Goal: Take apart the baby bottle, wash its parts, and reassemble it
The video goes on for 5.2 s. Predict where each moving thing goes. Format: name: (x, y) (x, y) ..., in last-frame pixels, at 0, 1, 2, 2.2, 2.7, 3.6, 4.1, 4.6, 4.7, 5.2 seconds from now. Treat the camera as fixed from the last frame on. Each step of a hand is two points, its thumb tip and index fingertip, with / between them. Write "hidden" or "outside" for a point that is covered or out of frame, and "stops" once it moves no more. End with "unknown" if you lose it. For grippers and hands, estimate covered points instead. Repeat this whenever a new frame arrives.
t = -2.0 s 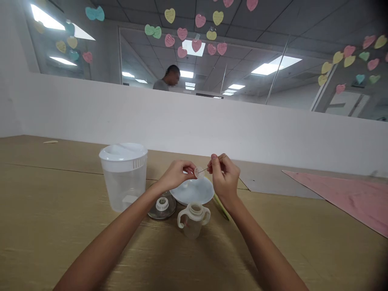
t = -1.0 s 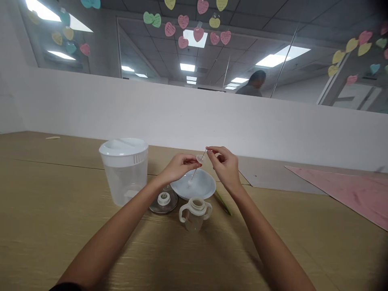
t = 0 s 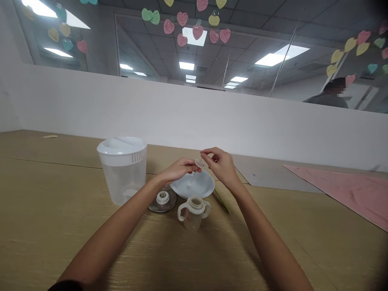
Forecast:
clear bottle nipple with straw: (199, 163) (201, 164) (188, 184) (192, 171) (199, 164) (203, 169) (199, 193) (195, 182) (186, 181) (189, 179)
thin wire straw brush: (201, 159) (219, 151) (201, 174) (204, 177) (201, 178) (188, 182) stops
white screw collar ring: (162, 197) (162, 197) (162, 197) (162, 197) (162, 197) (162, 196) (165, 189) (190, 178) (193, 179) (196, 177)
left hand: (199, 168)/(203, 170) (199, 167)/(202, 169) (187, 185)/(188, 188) (192, 173)/(195, 175) (195, 168)/(199, 164) (165, 194)/(166, 193) (163, 190)/(164, 187) (181, 186)/(183, 183) (181, 185)/(183, 182) (182, 181)/(184, 179)
right hand: (204, 155)/(201, 155) (233, 139)/(233, 143) (214, 173)/(211, 175) (210, 175)/(208, 175) (193, 166)/(191, 159) (198, 170)/(196, 166) (196, 201)/(197, 192) (182, 195)/(176, 179) (185, 194)/(180, 182) (189, 194)/(181, 176)

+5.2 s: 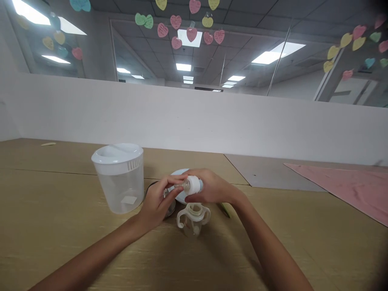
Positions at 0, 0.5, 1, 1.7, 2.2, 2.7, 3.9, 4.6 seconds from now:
clear bottle nipple with straw: (186, 186) (187, 186) (191, 188) (196, 199) (196, 199) (196, 198) hidden (196, 197)
white screw collar ring: (193, 185) (194, 185) (192, 196) (195, 209) (195, 210) (194, 208) (194, 210) (194, 206)
left hand: (179, 189)/(181, 187) (184, 190)/(184, 184) (181, 191)/(181, 201) (190, 218)/(185, 195) (191, 218)/(187, 198) (191, 218)/(189, 198) (179, 202)/(175, 187) (163, 187)/(162, 178)
right hand: (187, 202)/(178, 183) (190, 192)/(184, 184) (191, 195)/(191, 191) (200, 205)/(191, 200) (194, 208)/(199, 200) (205, 198)/(192, 203) (184, 210)/(187, 191) (192, 170)/(194, 175)

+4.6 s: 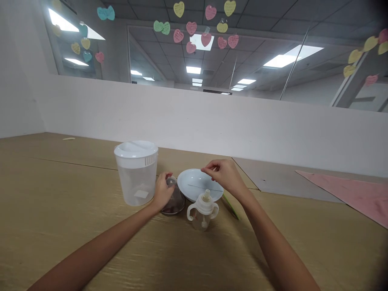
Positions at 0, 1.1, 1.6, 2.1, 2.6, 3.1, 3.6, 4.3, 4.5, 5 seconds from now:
clear bottle cap: (171, 182) (207, 192) (206, 193) (206, 193) (206, 193) (206, 193) (210, 180) (194, 182) stops
left hand: (173, 184)/(172, 175) (205, 217)/(200, 191) (206, 216)/(200, 190) (206, 216)/(200, 193) (206, 217)/(197, 191) (206, 219)/(198, 192) (206, 219)/(200, 195) stops
right hand: (204, 169)/(205, 173) (210, 201)/(202, 190) (211, 201)/(203, 189) (212, 201)/(202, 190) (211, 206)/(202, 190) (211, 206)/(200, 190) (206, 184)/(207, 179) (202, 206)/(205, 198) (203, 209)/(202, 197) (203, 195)/(207, 192)

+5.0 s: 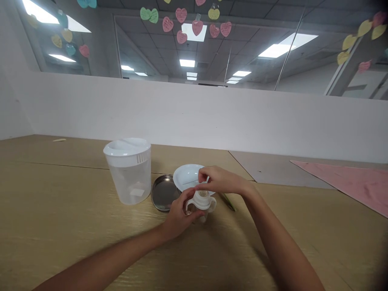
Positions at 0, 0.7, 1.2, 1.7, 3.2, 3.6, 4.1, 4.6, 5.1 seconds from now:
clear bottle nipple with straw: (204, 191) (211, 164) (211, 160) (203, 175) (194, 182) (204, 174) (202, 171) (189, 187) (191, 185)
white screw collar ring: (202, 198) (209, 172) (209, 166) (200, 180) (192, 189) (200, 179) (199, 175) (187, 192) (186, 191)
left hand: (203, 213)/(197, 189) (203, 213)/(195, 188) (202, 212)/(197, 190) (188, 196)/(194, 190) (191, 197)/(197, 199) (190, 197)/(199, 192) (189, 197)/(198, 192) (185, 198)/(181, 182) (188, 197)/(185, 183)
right hand: (198, 190)/(203, 187) (214, 161)/(210, 157) (212, 157)/(209, 154) (203, 171)/(202, 172) (194, 178)/(192, 177) (202, 170)/(202, 170) (202, 167)/(202, 167) (188, 185)/(192, 181) (186, 190)/(186, 188)

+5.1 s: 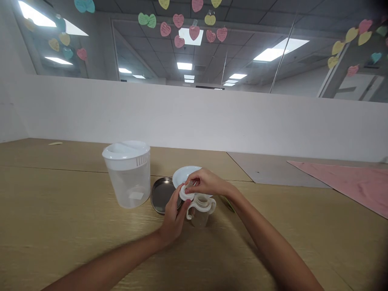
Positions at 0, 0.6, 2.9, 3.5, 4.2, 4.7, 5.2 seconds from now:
clear bottle nipple with straw: (190, 187) (189, 177) hidden hidden hidden (200, 184) (200, 184)
white screw collar ring: (186, 193) (185, 190) (195, 191) stops
translucent pitcher with white lid: (128, 174) (128, 174) (145, 156) (187, 143) (139, 144) (136, 169) (150, 178)
left hand: (188, 199)/(185, 185) (185, 196)/(182, 183) (145, 152)/(135, 141) (170, 158)/(162, 134) (154, 144)/(162, 150) (148, 148)/(128, 157) (162, 160)/(151, 156)
right hand: (185, 192)/(185, 190) (192, 180)/(192, 179) (194, 175)/(191, 176) (207, 152)/(208, 152) (191, 170)/(180, 156) (224, 149)/(215, 146) (217, 153)/(209, 152)

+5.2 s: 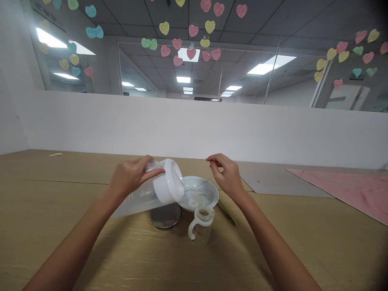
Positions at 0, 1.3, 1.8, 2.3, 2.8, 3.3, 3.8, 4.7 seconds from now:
clear bottle nipple with straw: (198, 195) (198, 195) (198, 195) (198, 195) hidden hidden hidden (194, 168)
translucent pitcher with white lid: (149, 189) hidden hidden (132, 182) stops
yellow sponge brush with green handle: (226, 211) (226, 211) (226, 211) (226, 208) (227, 183) (235, 182) (234, 180) (232, 174)
right hand: (214, 164)/(206, 163) (216, 164)/(209, 163) (222, 194)/(226, 197) (219, 204)/(223, 206) (225, 181)/(222, 186) (227, 181)/(224, 186) unknown

